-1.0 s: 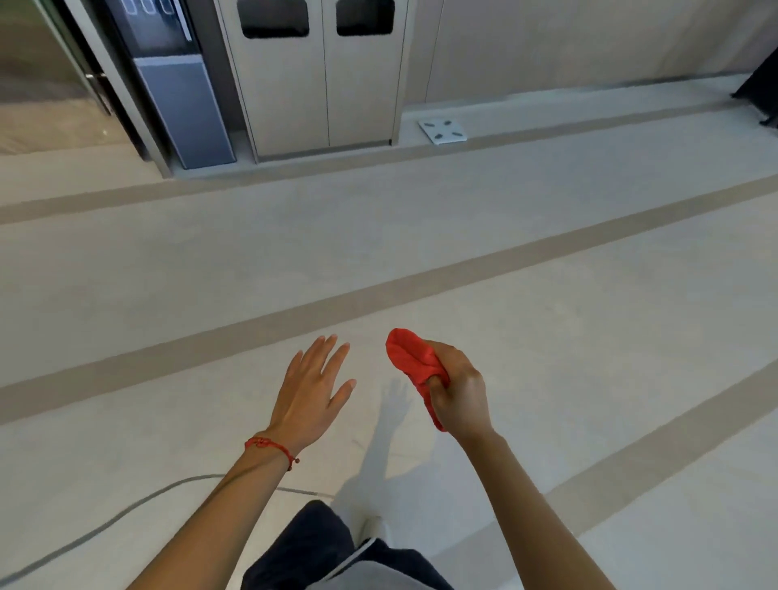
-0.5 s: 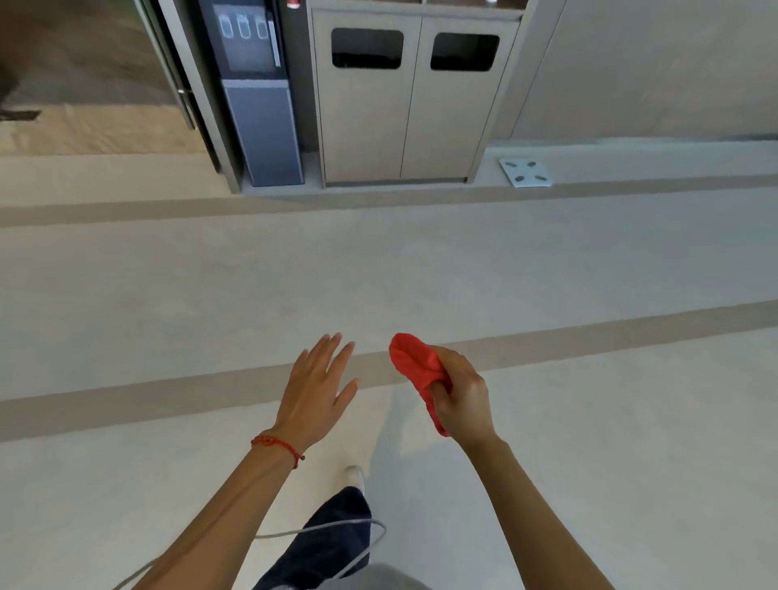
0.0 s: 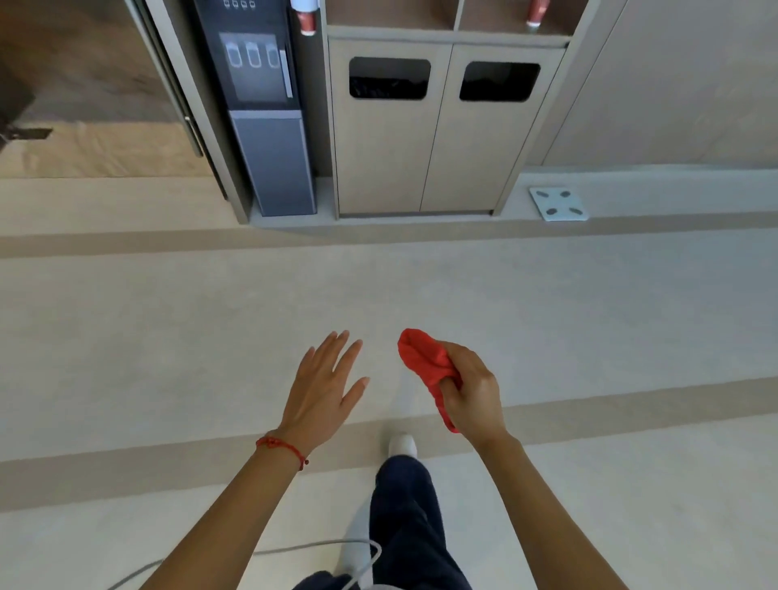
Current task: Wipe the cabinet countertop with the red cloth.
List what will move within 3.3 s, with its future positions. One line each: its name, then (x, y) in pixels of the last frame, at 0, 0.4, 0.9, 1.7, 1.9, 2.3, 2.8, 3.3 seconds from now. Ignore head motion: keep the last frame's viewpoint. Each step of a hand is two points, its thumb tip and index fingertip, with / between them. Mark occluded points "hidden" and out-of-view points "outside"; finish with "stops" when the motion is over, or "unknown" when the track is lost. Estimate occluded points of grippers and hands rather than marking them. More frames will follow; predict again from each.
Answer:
red cloth: (429, 365) (449, 208) (440, 112) (440, 15) (440, 4) outside (417, 3) (415, 8)
left hand: (368, 369)/(357, 348) (409, 214)/(394, 213) (407, 117)/(397, 115) (417, 24)/(406, 26) (415, 8)/(404, 16) outside outside/(378, 0) (387, 2)/(378, 8)
right hand: (446, 367)/(429, 347) (464, 211)/(448, 191) (449, 113)/(440, 101) (447, 15)/(441, 5) (446, 2)/outside outside (411, 6)/(402, 4) (406, 12)/(399, 7)

